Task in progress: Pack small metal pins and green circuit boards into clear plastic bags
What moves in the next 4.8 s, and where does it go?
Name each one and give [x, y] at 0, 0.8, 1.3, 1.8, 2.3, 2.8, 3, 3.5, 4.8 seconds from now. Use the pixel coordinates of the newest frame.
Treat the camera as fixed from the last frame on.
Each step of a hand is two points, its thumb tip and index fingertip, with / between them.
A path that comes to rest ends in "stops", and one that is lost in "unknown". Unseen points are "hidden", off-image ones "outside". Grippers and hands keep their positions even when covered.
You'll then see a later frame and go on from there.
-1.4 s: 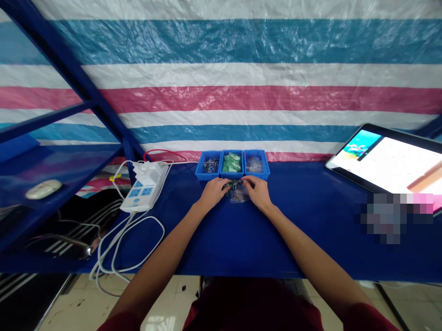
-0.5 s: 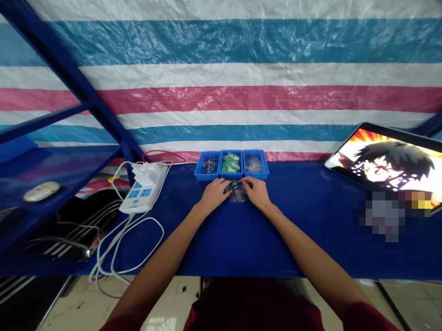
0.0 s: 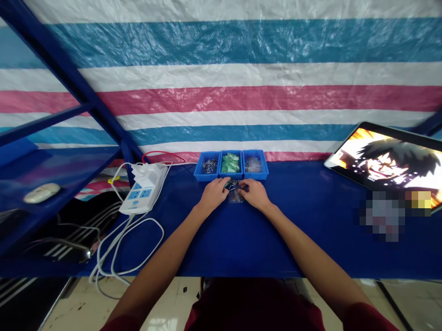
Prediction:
small green circuit board: [230, 185] [233, 181] [234, 179] [233, 179] [235, 180] [234, 180] [234, 181] [235, 180] [232, 156]
left hand: [223, 188]/[230, 179] [230, 182]/[232, 178] [232, 181]/[229, 174] [227, 175]/[233, 181] [232, 179]/[227, 173] [235, 182]/[234, 179] [234, 181]/[231, 180] [233, 181]/[235, 179] [233, 157]/[233, 152]
right hand: [239, 190]/[238, 185] [236, 184]/[235, 181] [242, 179]/[239, 183] [241, 181]/[237, 181] [245, 180]/[240, 173] [240, 181]/[239, 181] [240, 182]/[238, 176] [241, 181]/[238, 181] [245, 177]/[240, 177]

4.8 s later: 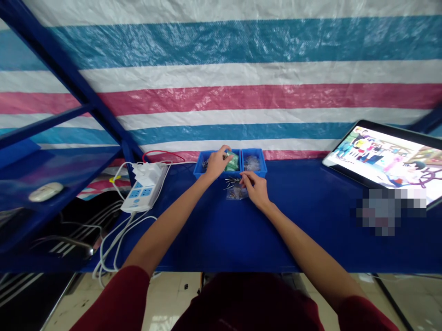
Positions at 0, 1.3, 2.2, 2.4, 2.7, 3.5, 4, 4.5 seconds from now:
left hand: [232, 156]/[232, 151] [227, 190]/[225, 190] [227, 182]/[229, 185] [228, 182]/[230, 185] [231, 182]/[231, 181] [230, 176]/[227, 178] [233, 180]/[231, 180] [233, 181]/[230, 180]
right hand: [244, 176]/[238, 176] [240, 188]/[238, 187] [238, 181]/[234, 180] [236, 183]/[233, 184] [238, 180]/[236, 183] [237, 180]/[237, 186] [239, 178]/[238, 183] [232, 186]/[231, 189]

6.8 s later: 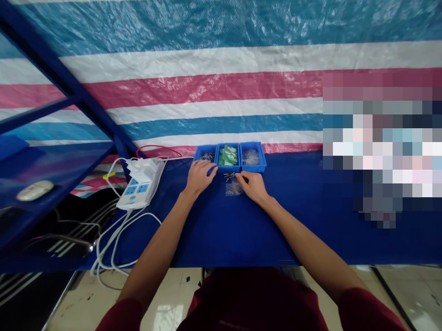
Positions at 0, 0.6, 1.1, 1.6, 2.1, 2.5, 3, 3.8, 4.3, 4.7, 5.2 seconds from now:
small clear plastic bag: hidden [237, 188] [236, 179] [233, 178] [231, 177] [232, 178] [247, 159] hidden hidden hidden hidden
left hand: [216, 168]/[216, 167] [236, 200]/[236, 190] [229, 177]/[230, 175] [229, 177]/[230, 178] [226, 172]/[231, 175] [231, 178]/[231, 180] [225, 173]/[226, 172] [227, 176]/[228, 177] [231, 178]/[229, 179] [229, 177]/[229, 178] [226, 172]/[225, 172]
right hand: [236, 175]/[239, 186] [242, 181]/[242, 182] [241, 171]/[238, 182] [236, 179]/[232, 177] [236, 176]/[233, 178] [234, 177]/[233, 178] [250, 162]/[248, 161] [237, 175]/[234, 174] [236, 175]/[235, 179] [234, 176]/[234, 183] [238, 172]/[240, 185]

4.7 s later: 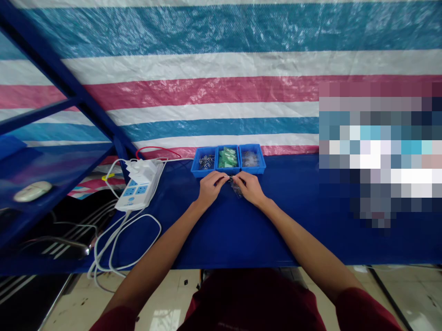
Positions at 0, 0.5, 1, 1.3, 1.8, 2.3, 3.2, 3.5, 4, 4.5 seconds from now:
small clear plastic bag: hidden hidden hidden hidden hidden [236, 188] [236, 181] [234, 180] [232, 177] [248, 163]
left hand: [229, 178]/[228, 179] [225, 173]/[225, 173] [225, 174]/[230, 174] [227, 175]/[226, 172] [223, 174]/[227, 173] [209, 165]/[210, 165] [230, 177]/[231, 176] [233, 179]/[231, 185] [225, 170]/[227, 173] [230, 184]/[231, 179]
right hand: [233, 177]/[233, 184] [237, 173]/[239, 186] [239, 172]/[239, 184] [234, 177]/[232, 176] [234, 177]/[231, 179] [235, 179]/[233, 180] [238, 174]/[233, 173] [237, 175]/[235, 173] [236, 175]/[236, 178] [246, 169]/[243, 167]

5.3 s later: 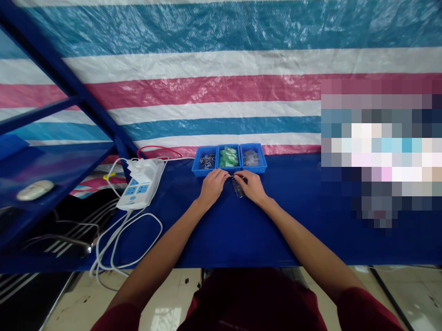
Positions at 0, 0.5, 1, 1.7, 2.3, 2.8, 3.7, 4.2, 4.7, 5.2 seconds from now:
small metal pin: [231, 177] [233, 177] [232, 178] [231, 180] [232, 177] [227, 173] [231, 176] [232, 175] [207, 160] hidden
left hand: [229, 175]/[229, 177] [232, 177]/[229, 185] [230, 178]/[229, 186] [231, 180]/[229, 189] [230, 176]/[231, 181] [226, 171]/[227, 176] [228, 174]/[230, 171] [230, 175]/[227, 180] [205, 163]/[206, 160] [221, 171]/[223, 166]
right hand: [236, 176]/[233, 176] [235, 175]/[234, 181] [233, 178]/[236, 188] [234, 180]/[234, 187] [234, 176]/[232, 181] [239, 171]/[239, 181] [235, 175]/[233, 177] [237, 174]/[234, 178] [237, 175]/[232, 177] [235, 190]/[240, 180]

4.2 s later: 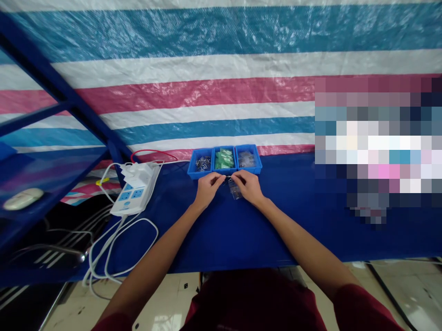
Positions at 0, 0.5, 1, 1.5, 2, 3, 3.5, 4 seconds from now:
small metal pin: [228, 177] [202, 163] hidden hidden hidden hidden hidden hidden
small clear plastic bag: hidden [234, 189] [234, 189] [235, 184] [233, 179] [229, 179] stops
left hand: [225, 177]/[223, 182] [200, 165]/[201, 162] [217, 173]/[218, 168] [223, 178]/[227, 176] [228, 180]/[229, 179] [222, 177]/[227, 175] [228, 178]/[228, 178] [227, 175]/[225, 185]
right hand: [232, 176]/[230, 180] [232, 177]/[228, 179] [231, 191]/[236, 182] [234, 179]/[233, 178] [233, 176]/[235, 178] [235, 178]/[228, 175] [236, 175]/[229, 174] [233, 179]/[227, 178]

